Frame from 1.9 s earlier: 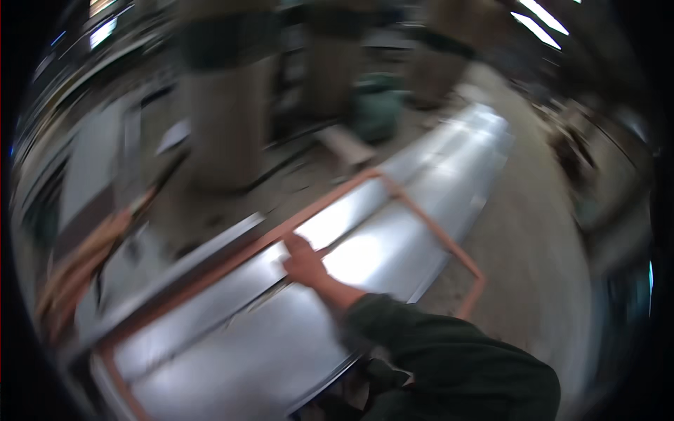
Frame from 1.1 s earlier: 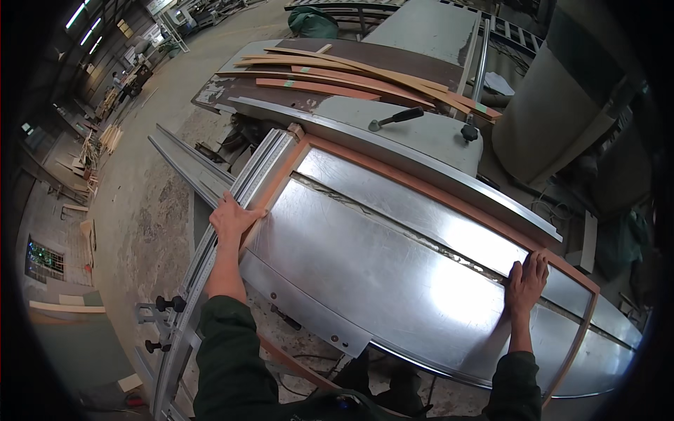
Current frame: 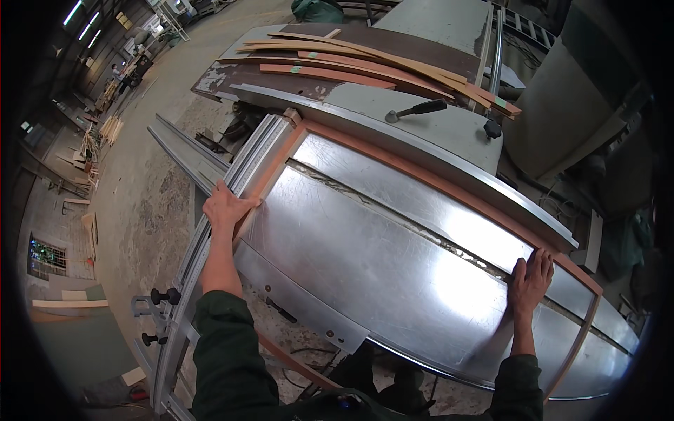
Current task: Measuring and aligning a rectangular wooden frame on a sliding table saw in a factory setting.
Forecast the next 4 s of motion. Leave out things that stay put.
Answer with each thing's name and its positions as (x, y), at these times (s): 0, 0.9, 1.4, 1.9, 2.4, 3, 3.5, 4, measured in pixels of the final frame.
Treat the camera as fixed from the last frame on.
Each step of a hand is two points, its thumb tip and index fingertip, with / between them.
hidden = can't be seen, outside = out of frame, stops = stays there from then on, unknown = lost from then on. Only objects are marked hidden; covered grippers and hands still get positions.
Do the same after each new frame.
rectangular wooden frame: (440, 184) (423, 175) (418, 173) (425, 174) (416, 173) (431, 179) (440, 185) (436, 182)
steel sliding saw table with crosscut fence: (390, 258) (371, 249) (365, 247) (368, 247) (361, 243) (379, 253) (389, 258) (383, 251)
left hand: (257, 204)/(221, 187) (247, 197)/(214, 182) (244, 195)/(210, 178) (242, 193)/(209, 177) (243, 195)/(206, 174) (256, 201)/(217, 184) (263, 200)/(225, 191) (258, 197)/(220, 188)
right hand: (524, 262)/(542, 248) (514, 256)/(534, 242) (511, 254)/(530, 239) unknown

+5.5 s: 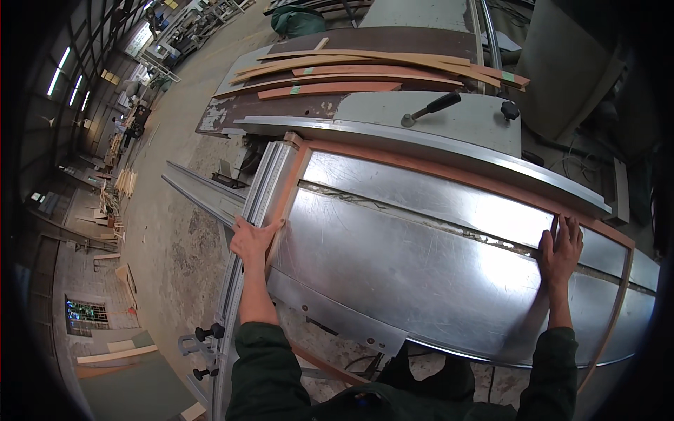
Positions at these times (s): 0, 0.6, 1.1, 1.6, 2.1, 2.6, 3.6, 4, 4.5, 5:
rectangular wooden frame: (461, 176) (479, 179) (463, 189) (462, 187) (471, 190) stops
steel sliding saw table with crosscut fence: (416, 258) (432, 263) (428, 268) stops
aluminium rip fence with grey base and lever: (424, 141) (424, 141) (424, 141) (424, 141) (424, 141) (400, 139) (406, 139) (402, 137) (404, 136) (411, 138)
left hand: (282, 225)/(236, 221) (289, 227)/(250, 226) (290, 242)/(252, 226) (291, 252)/(262, 237) (418, 255)/(399, 242) (421, 260)/(404, 245) (470, 187)/(447, 169) (484, 151)/(461, 142) (462, 148)/(445, 137) (434, 127)/(421, 118)
right hand: (551, 235)/(565, 215) (556, 236)/(569, 214) (560, 245)/(572, 225) (558, 226)/(563, 207) (552, 153)/(554, 150) (496, 111)/(499, 126) (493, 113)/(510, 149) stops

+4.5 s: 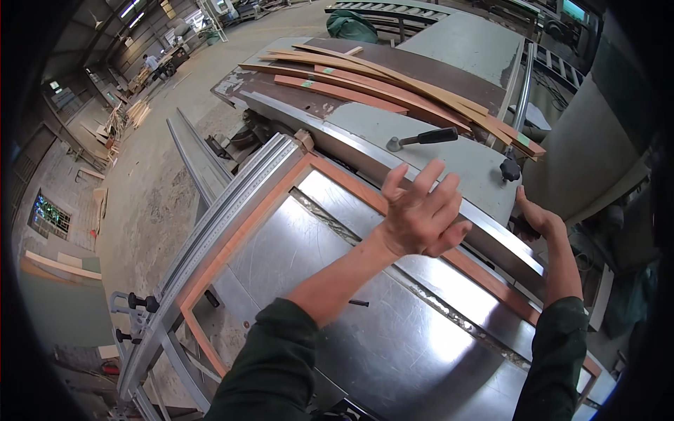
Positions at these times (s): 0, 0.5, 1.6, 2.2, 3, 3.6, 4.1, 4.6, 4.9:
rectangular wooden frame: (453, 256) (453, 256) (453, 256) (453, 256) (440, 228) (444, 230) (437, 227) stops
steel sliding saw table with crosscut fence: (384, 321) (384, 321) (384, 321) (384, 321) (384, 309) (384, 310) (375, 310) stops
aluminium rip fence with grey base and lever: (411, 174) (417, 179) (422, 187) (428, 183) (413, 176) stops
left hand: (470, 210)/(456, 190) (448, 174)/(436, 160) (427, 131)/(412, 116) (439, 129)/(417, 133) (258, 223)/(225, 189) (262, 218)/(226, 182) (258, 219)/(222, 183) stops
right hand: (520, 182)/(519, 229) (518, 184)/(518, 232) (516, 192)/(503, 205) (517, 205)/(519, 197) (501, 278)/(505, 295) (496, 271)/(501, 278) stops

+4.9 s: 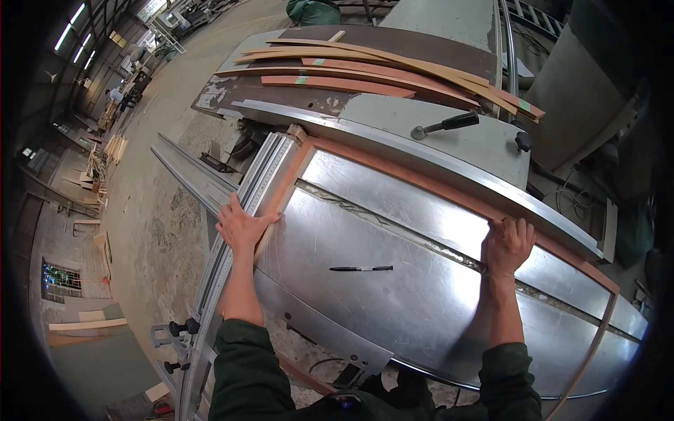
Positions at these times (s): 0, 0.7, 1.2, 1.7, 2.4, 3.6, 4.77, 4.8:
rectangular wooden frame: (442, 191) (440, 189) (438, 188) (439, 188) (440, 187) (442, 186) (460, 201) (458, 199)
steel sliding saw table with crosscut fence: (402, 274) (402, 272) (400, 272) (403, 272) (405, 270) (407, 269) (419, 284) (417, 284)
left hand: (276, 218)/(232, 194) (274, 218)/(231, 194) (273, 219)/(230, 194) (273, 218)/(230, 195) (273, 218)/(229, 194) (273, 214)/(229, 192) (264, 209)/(230, 191) (265, 209)/(231, 190)
right hand: (501, 220)/(505, 226) (500, 220)/(504, 225) (499, 221)/(503, 225) (499, 221)/(502, 225) (496, 219)/(500, 224) (494, 216)/(497, 222) (479, 217)/(481, 222) (478, 217)/(480, 221)

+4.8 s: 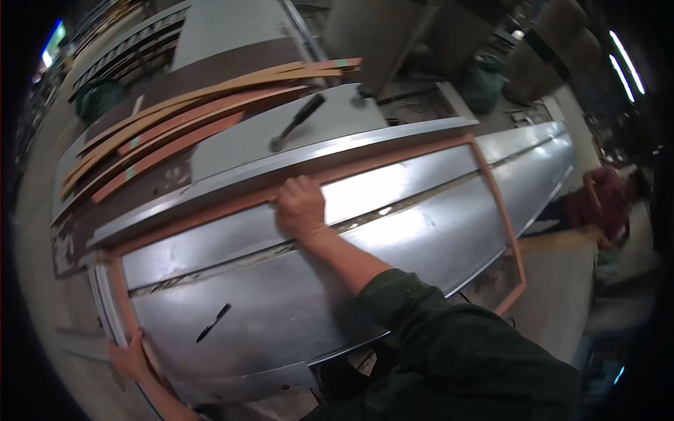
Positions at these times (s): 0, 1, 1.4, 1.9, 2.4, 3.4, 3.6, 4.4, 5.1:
rectangular wooden frame: (265, 196) (198, 212) (187, 217) (190, 215) (189, 216) (250, 197) (206, 211) (208, 208) (215, 206)
steel sliding saw table with crosscut fence: (286, 293) (222, 305) (212, 308) (213, 308) (227, 305) (279, 284) (241, 299) (247, 297) (250, 294)
left hand: (138, 332)/(108, 336) (116, 333)/(87, 336) (111, 334)/(83, 336) (108, 334)/(83, 337) (201, 250)/(179, 233) (184, 249)/(167, 232) (182, 248)/(163, 232) (178, 246)/(160, 231) (177, 247)/(159, 230)
right hand: (279, 198)/(284, 200) (229, 206)/(235, 210) (214, 210)/(221, 215) (207, 213)/(214, 216) (200, 216)/(208, 219) (447, 160)/(454, 164) (443, 159)/(449, 162) (442, 169)/(442, 162) (440, 170)/(442, 165)

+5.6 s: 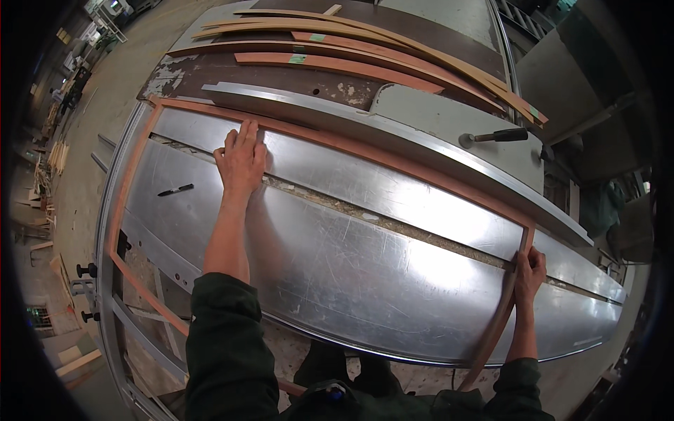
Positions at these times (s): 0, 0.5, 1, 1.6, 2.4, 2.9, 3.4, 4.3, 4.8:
rectangular wooden frame: (324, 138) (332, 142) (357, 150) (353, 149) (359, 150) (368, 154) (367, 154) (347, 150) (341, 148)
steel sliding saw table with crosscut fence: (295, 232) (300, 235) (323, 241) (316, 241) (325, 243) (335, 241) (334, 242) (318, 236) (309, 234)
left hand: (258, 146)/(252, 123) (256, 145)/(251, 122) (248, 144)/(245, 121) (249, 144)/(247, 121) (245, 143)/(242, 119) (239, 142)/(238, 119) (233, 141)/(232, 119) (216, 139)/(216, 117) (209, 138)/(211, 117)
right hand: (523, 253)/(526, 250) (522, 252)/(525, 250) (518, 254)/(523, 249) (516, 252)/(521, 249) (514, 250)/(519, 248) (511, 250)/(515, 248) (508, 248)/(512, 248) (493, 241)/(497, 243) (485, 237)/(489, 239)

